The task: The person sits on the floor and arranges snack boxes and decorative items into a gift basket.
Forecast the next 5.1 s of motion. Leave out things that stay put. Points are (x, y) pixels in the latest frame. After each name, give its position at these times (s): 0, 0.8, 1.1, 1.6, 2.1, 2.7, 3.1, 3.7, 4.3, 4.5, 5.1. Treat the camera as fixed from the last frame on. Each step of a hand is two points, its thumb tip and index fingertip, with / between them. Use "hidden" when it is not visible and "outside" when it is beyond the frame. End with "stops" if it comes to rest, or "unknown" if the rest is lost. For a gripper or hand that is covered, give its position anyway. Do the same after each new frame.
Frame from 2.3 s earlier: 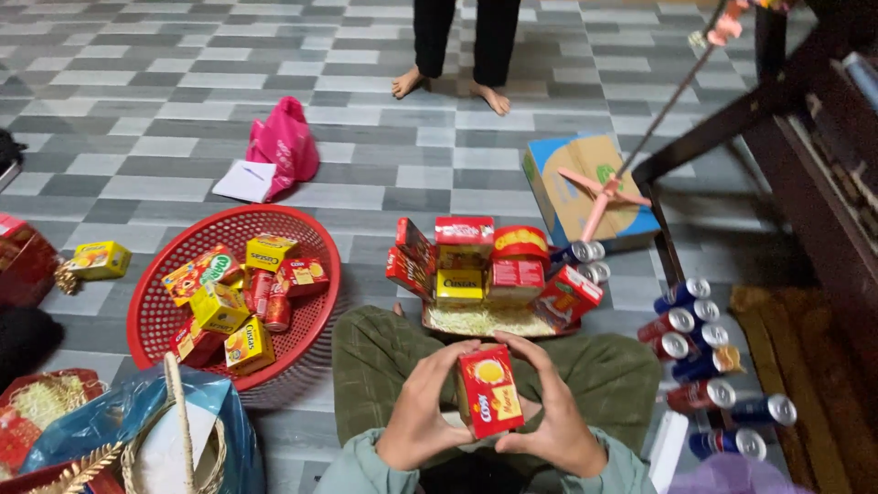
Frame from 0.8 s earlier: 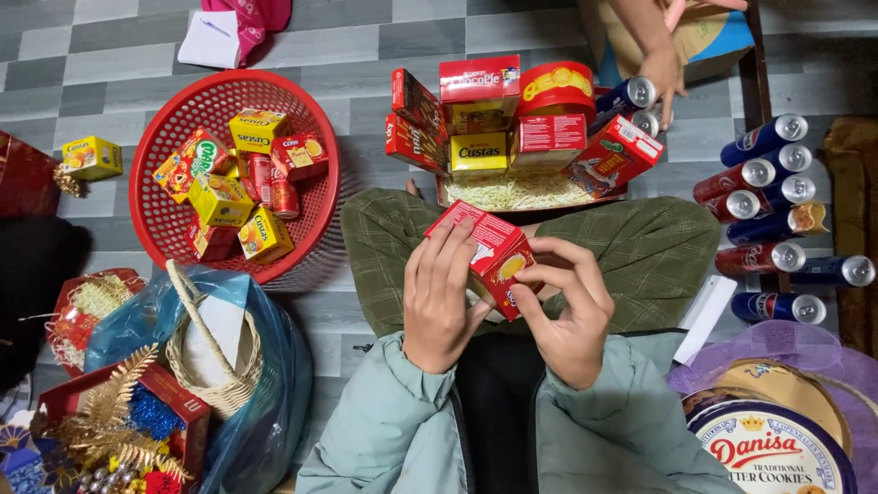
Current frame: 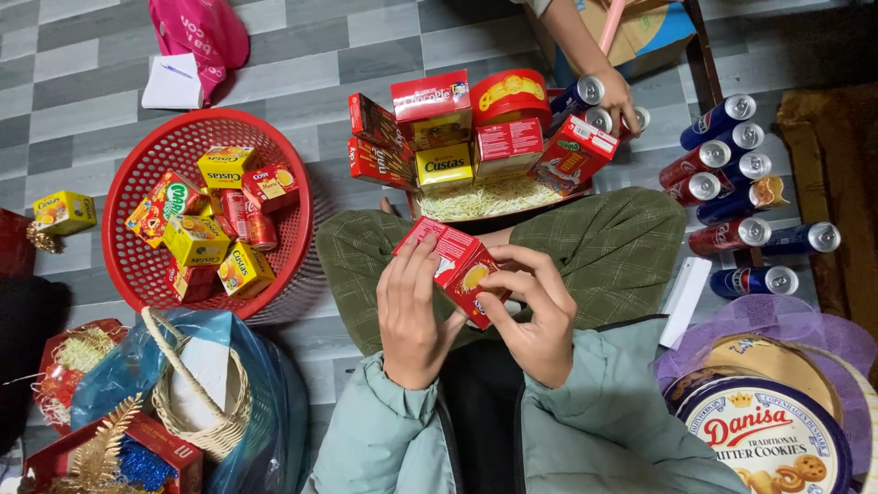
red Cosy Marie biscuit box: (457, 269) (456, 270) (454, 272) (447, 279) (443, 281) (453, 284) (457, 283) (454, 274) (451, 271) (455, 272) (463, 276)
left hand: (475, 284)/(438, 249) (480, 292)/(435, 248) (469, 304)/(432, 254) (450, 319)/(417, 266) (452, 325)/(411, 269) (455, 321)/(422, 272) (462, 320)/(425, 271) (459, 321)/(425, 260) (467, 309)/(426, 253) (471, 312)/(431, 253) (475, 310)/(438, 255)
right hand: (477, 288)/(478, 273) (452, 319)/(480, 279) (456, 316)/(482, 280) (456, 324)/(479, 307) (456, 323)/(478, 306) (468, 321)/(490, 302) (469, 322)/(490, 301) (456, 318)/(480, 289) (455, 314)/(475, 283) (458, 315)/(477, 286) (462, 320)/(484, 285)

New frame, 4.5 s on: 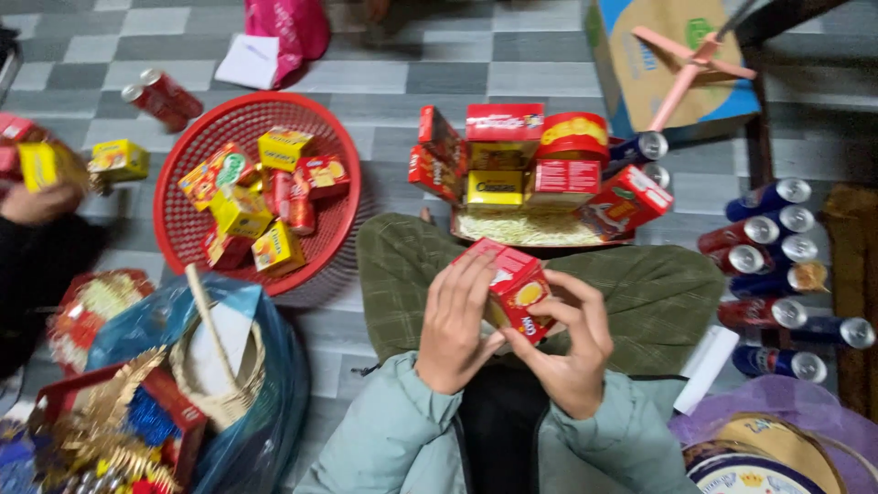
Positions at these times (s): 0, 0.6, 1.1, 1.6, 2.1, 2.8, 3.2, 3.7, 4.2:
red Cosy Marie biscuit box: (512, 288) (519, 294) (525, 295) (518, 294) (519, 292) (515, 291) (514, 292) (533, 297) (531, 320)
left hand: (520, 330)/(495, 265) (521, 329)/(502, 268) (528, 325)/(505, 267) (519, 322)/(502, 265) (525, 319)/(502, 263) (523, 318)/(501, 263) (522, 319)/(498, 264) (499, 317)/(499, 287) (495, 324)/(495, 315)
right hand: (504, 331)/(532, 306) (509, 336)/(541, 306) (512, 328)/(546, 302) (510, 328)/(545, 302) (510, 326)/(543, 307) (507, 327)/(541, 310) (506, 329)/(541, 316) (526, 330)/(577, 324) (539, 353)/(589, 339)

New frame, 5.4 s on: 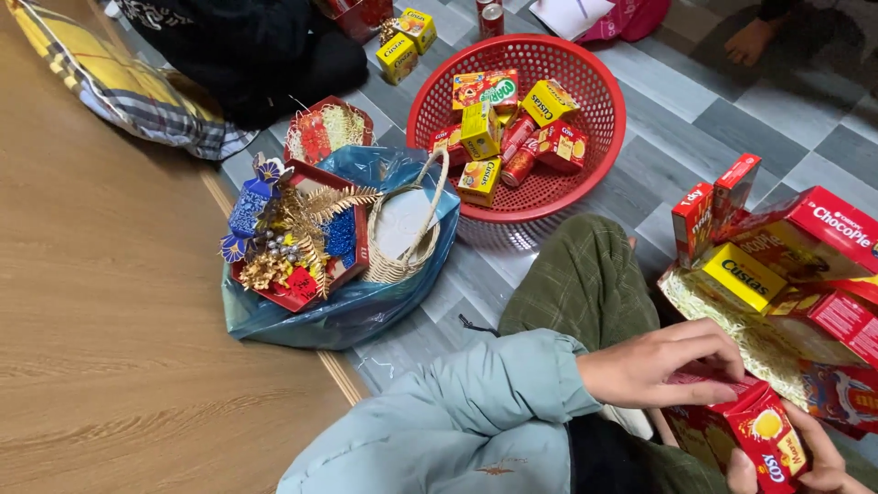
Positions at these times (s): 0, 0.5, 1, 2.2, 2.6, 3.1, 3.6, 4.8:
red Cosy Marie biscuit box: (734, 425) (740, 429) (735, 412) (713, 375) (734, 386) (775, 399) (774, 412) (771, 412)
left hand: (720, 397)/(731, 378) (716, 420)/(741, 367) (701, 425)/(723, 364) (726, 407)/(710, 321) (722, 411)/(723, 338) (742, 417)/(760, 351) (733, 427)/(762, 366) (735, 434)/(771, 374)
right hand: (740, 453)/(799, 418) (746, 460)/(805, 434) (735, 440)/(813, 407) (750, 426)/(737, 391) (721, 418)/(801, 400) (807, 425)/(844, 394) (792, 442)/(831, 431) (793, 452)/(824, 444)

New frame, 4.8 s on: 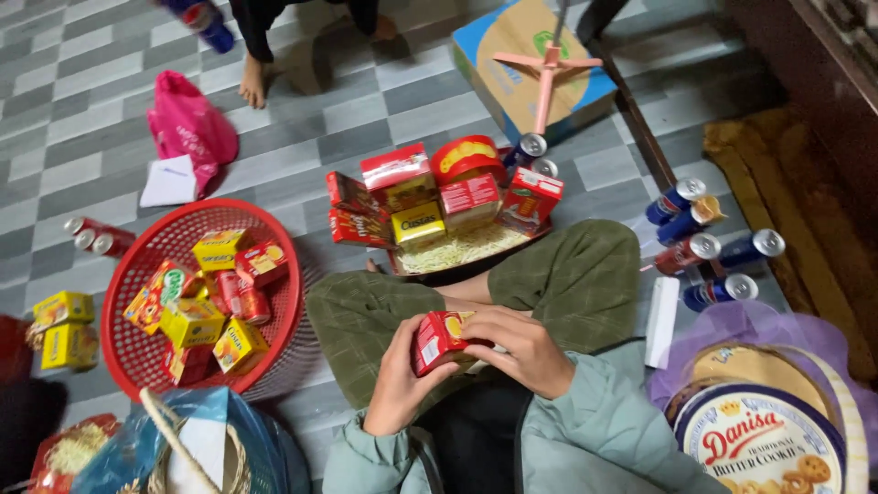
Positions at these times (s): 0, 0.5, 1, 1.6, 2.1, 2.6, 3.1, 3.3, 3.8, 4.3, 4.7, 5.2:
left hand: (457, 369)/(431, 317) (447, 375)/(422, 320) (437, 371)/(411, 319) (437, 376)/(414, 324) (435, 374)/(409, 320) (441, 379)/(417, 325) (443, 380)/(420, 326) (442, 380)/(418, 325) (442, 381)/(421, 327) (439, 381)/(416, 327) stops
right hand: (466, 354)/(466, 335) (463, 349)/(458, 336) (459, 342)/(453, 330) (467, 345)/(459, 331) (480, 341)/(472, 329) (480, 342)/(471, 331) (482, 341)/(474, 332) (486, 341)/(476, 333) (478, 343)/(469, 329) stops

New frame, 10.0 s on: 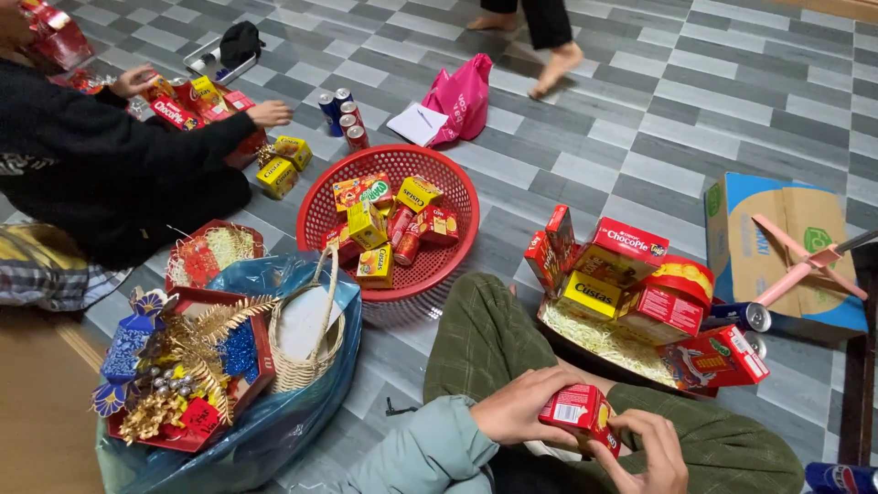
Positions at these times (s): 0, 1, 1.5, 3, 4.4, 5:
red Cosy Marie biscuit box: (580, 419) (581, 416) (579, 417) (581, 418) (556, 411) (580, 432)
left hand: (570, 445)/(583, 384) (568, 444)/(591, 382) (566, 446)/(586, 384) (564, 448)/(580, 386) (266, 350)/(212, 303) (467, 349)/(452, 311)
right hand: (593, 448)/(614, 425) (598, 444)/(619, 434) (597, 446)/(619, 431) (602, 449)/(629, 425) (563, 417)/(583, 373) (597, 429)/(604, 407)

